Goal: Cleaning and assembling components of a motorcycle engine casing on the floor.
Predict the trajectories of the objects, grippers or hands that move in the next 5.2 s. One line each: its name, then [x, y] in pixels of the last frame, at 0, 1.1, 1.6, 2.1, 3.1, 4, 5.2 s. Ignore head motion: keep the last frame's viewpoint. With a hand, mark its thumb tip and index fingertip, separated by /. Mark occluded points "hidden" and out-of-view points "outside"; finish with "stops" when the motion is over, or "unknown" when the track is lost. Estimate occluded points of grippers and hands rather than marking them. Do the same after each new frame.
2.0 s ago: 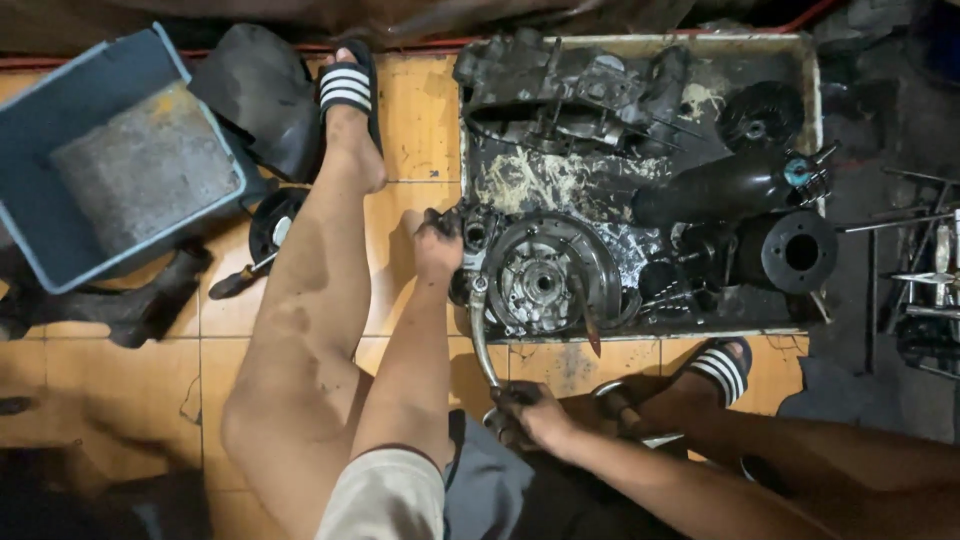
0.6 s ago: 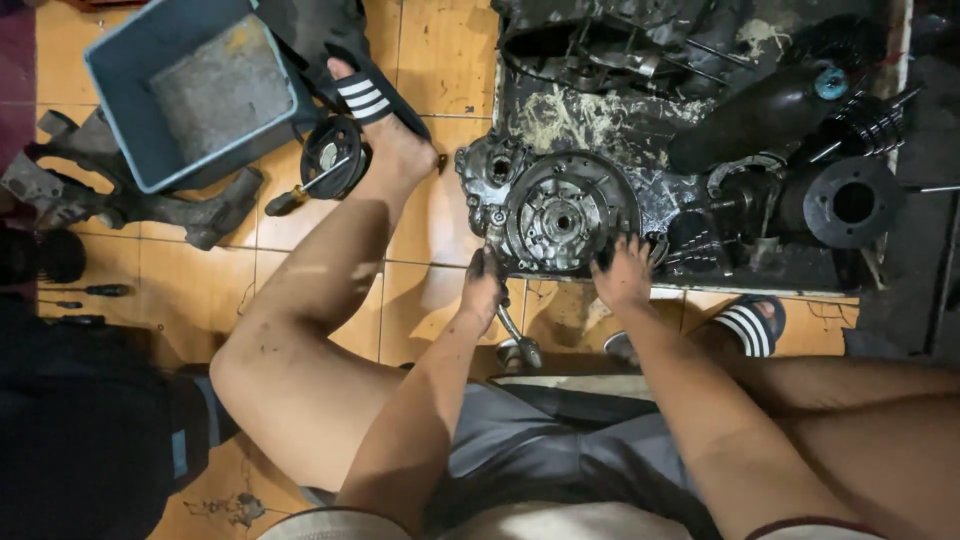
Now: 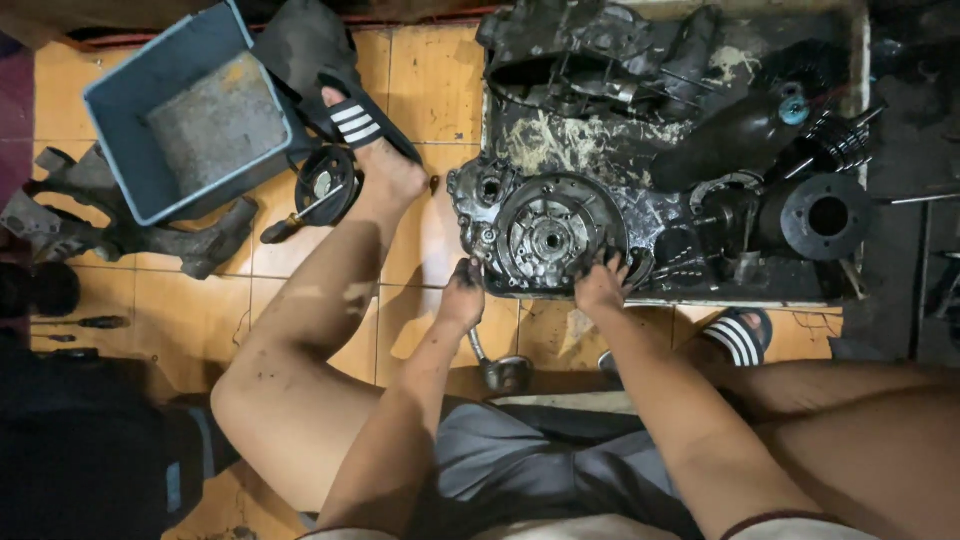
left hand: [470, 256]/[472, 265] [439, 250]/[451, 233] [445, 241]/[450, 216] [489, 265]/[468, 251] [495, 271]/[474, 253] [582, 272]/[563, 222] [489, 264]/[477, 258]
right hand: [579, 274]/[598, 257] [573, 272]/[596, 257] [567, 264]/[591, 252] [563, 264]/[591, 250] [566, 266]/[603, 253] [597, 314]/[610, 290] [625, 273]/[629, 268]

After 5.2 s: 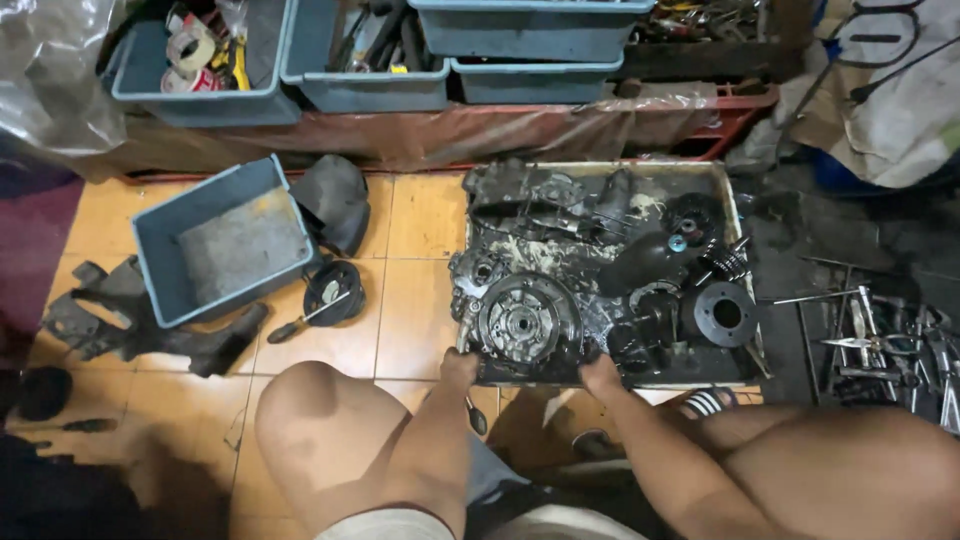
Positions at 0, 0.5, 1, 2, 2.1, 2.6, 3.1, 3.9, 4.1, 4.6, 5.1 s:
engine casing half with round housing and kick lever: [525, 318] [541, 314] [543, 324] [524, 269] [519, 265] [514, 272] [520, 81] [720, 201] [716, 205] [705, 207] [693, 208]
left hand: [473, 360]/[461, 355] [498, 305]/[494, 302] [523, 271]/[523, 278] [491, 224]/[473, 224] [485, 217]/[469, 219] [465, 283]/[445, 267] [408, 181]/[390, 160] [524, 220]/[502, 208] [496, 188]/[486, 198] [509, 172]/[491, 180] [529, 168]/[512, 180]
right hand: [585, 365]/[589, 361] [628, 333]/[635, 324] [605, 384]/[617, 371] [536, 250]/[551, 251] [541, 264]/[541, 271] [523, 225]/[533, 243] outside [790, 104]/[793, 96] [791, 125]/[806, 125] [774, 118]/[763, 124] [729, 122]/[746, 137]

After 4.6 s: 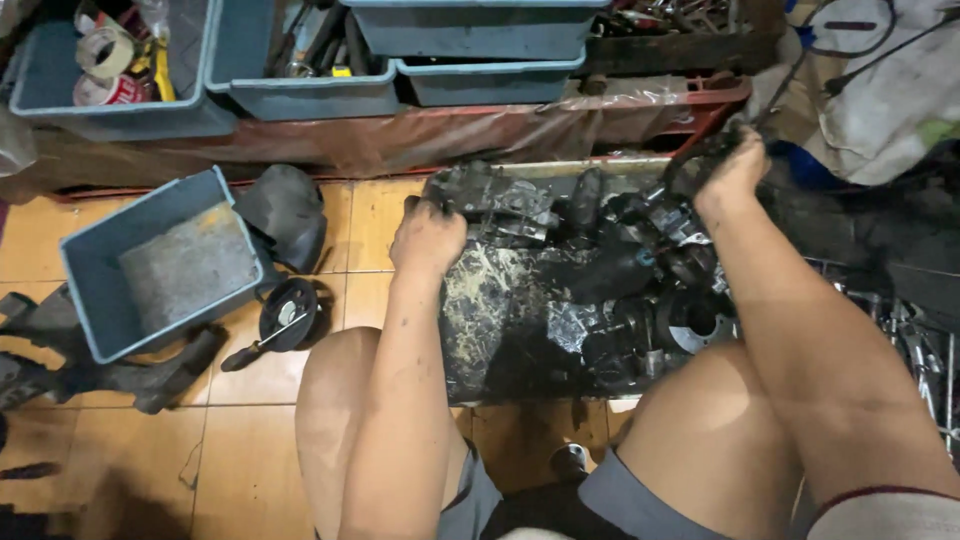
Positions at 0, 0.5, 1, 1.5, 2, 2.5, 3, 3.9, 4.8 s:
engine casing half with round housing and kick lever: [675, 218] [663, 217] [653, 222] [652, 236] [658, 233] [668, 227] [678, 227] [686, 244] [675, 248]
grey engine casing half with long mounting arm: [507, 207] [517, 205] [521, 208] [518, 207] [518, 207] [513, 190] [519, 206] [528, 201] [488, 225]
left hand: [452, 201]/[436, 206] [475, 196]/[461, 205] [494, 210]/[472, 220] [542, 268]/[521, 262] [498, 262]/[499, 274] [571, 222]/[558, 182] [568, 234]/[572, 225] [531, 184]/[525, 187] [454, 192]/[486, 181]
right hand: [744, 124]/[733, 128] [697, 126]/[716, 140] [664, 140]/[654, 147] [624, 197]/[630, 172] [618, 192]/[621, 162] [645, 181]/[644, 157] [672, 166]/[672, 151] [662, 163]/[667, 145] [646, 179]/[649, 158]

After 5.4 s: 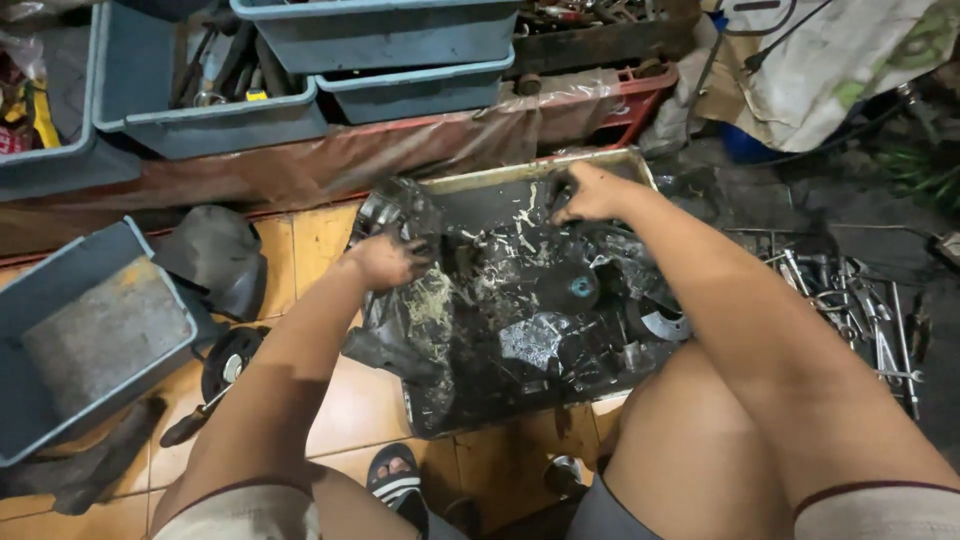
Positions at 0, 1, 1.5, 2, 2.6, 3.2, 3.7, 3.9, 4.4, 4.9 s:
engine casing half with round housing and kick lever: [618, 258] [618, 243] [618, 242] [625, 239] [601, 244] [559, 205] [541, 227] [545, 253] stops
grey engine casing half with long mounting arm: [398, 270] [420, 266] [418, 265] [413, 248] stops
dark plastic bottle with blue cap: [567, 289] [567, 289] [567, 289] [567, 289] [548, 291] [512, 299] [500, 313] [487, 332] [472, 353] [462, 344]
left hand: [404, 273]/[409, 279] [425, 280]/[428, 286] [421, 284]/[428, 290] [574, 298]/[574, 218] [560, 285]/[550, 282] [540, 286]/[518, 282] [496, 307]/[484, 303] [473, 335]/[455, 323] [473, 358]/[440, 345] [464, 340]/[424, 343]
right hand: [554, 230]/[562, 199] [569, 188]/[563, 176] [571, 190]/[564, 177] [571, 185]/[564, 175] [575, 170]/[567, 186] [542, 155]/[564, 141] [496, 242]/[504, 229] [494, 296]/[497, 274] [504, 285]/[522, 279] [505, 312]/[510, 296]

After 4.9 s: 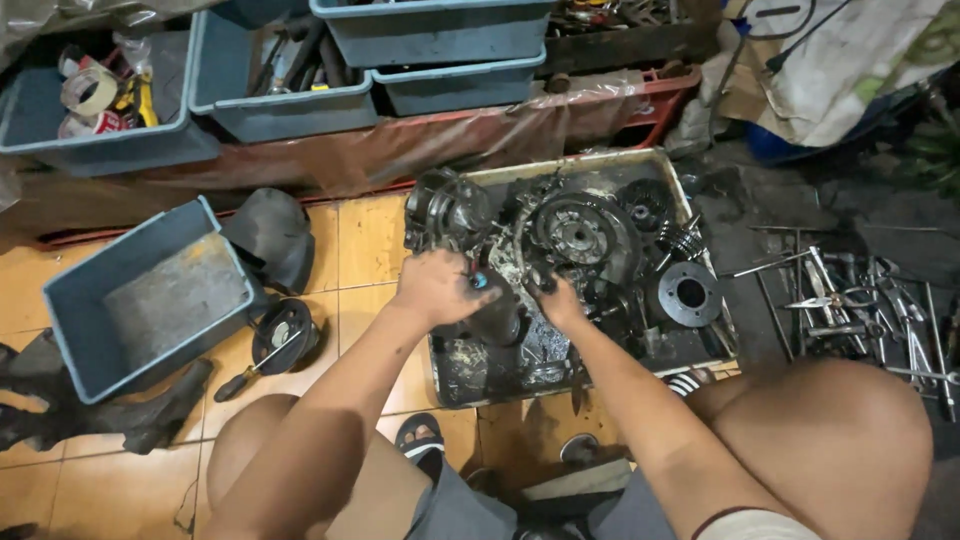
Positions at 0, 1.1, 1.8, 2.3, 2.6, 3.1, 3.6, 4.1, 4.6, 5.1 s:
engine casing half with round housing and kick lever: [578, 240] [570, 219] [574, 153] [569, 167] [568, 181] stops
grey engine casing half with long mounting arm: [450, 228] [450, 228] [450, 228] [450, 228] [450, 228] [450, 228] [456, 255] stops
dark plastic bottle with blue cap: [492, 310] [507, 278] [520, 243] [512, 245] [514, 240] [564, 218] [594, 283] [594, 286] [592, 259] [602, 272]
left hand: [496, 293]/[461, 296] [531, 264]/[505, 252] [545, 253]/[520, 235] [545, 245]/[516, 237] [510, 217]/[484, 225] [516, 212]/[492, 225] [458, 330]/[432, 325] [459, 321]/[435, 315] [460, 326]/[433, 323] [455, 321]/[444, 318]
right hand: [532, 289]/[537, 277] [567, 193]/[572, 197] [608, 63]/[608, 80] [570, 108]/[591, 101] [561, 269]/[540, 225] [590, 268]/[566, 216] [561, 300]/[595, 277] [572, 308]/[604, 279] [578, 292]/[607, 262] [578, 300]/[622, 274]

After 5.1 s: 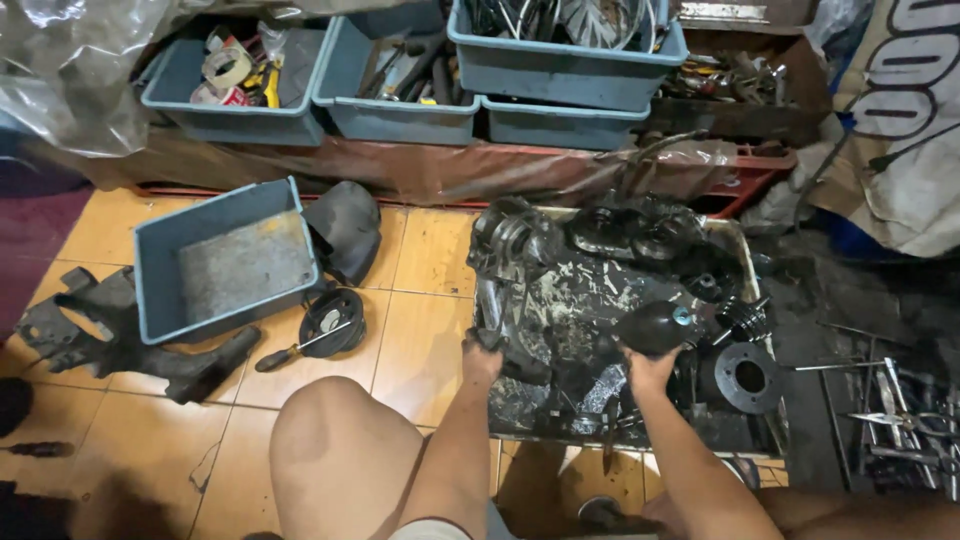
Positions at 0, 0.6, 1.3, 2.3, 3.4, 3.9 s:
grey engine casing half with long mounting arm: [510, 273] [515, 278] [517, 297] [520, 282] [504, 325] [494, 346]
left hand: [494, 342]/[482, 337] [505, 356]/[493, 355] [520, 387]/[515, 379] [529, 354]/[501, 371] [446, 387]/[428, 350] [423, 391]/[420, 352]
right hand: [619, 350]/[670, 334] [572, 352]/[581, 353] [535, 337]/[526, 338] [544, 311]/[534, 328] [480, 392]/[475, 385] [470, 415]/[451, 420]

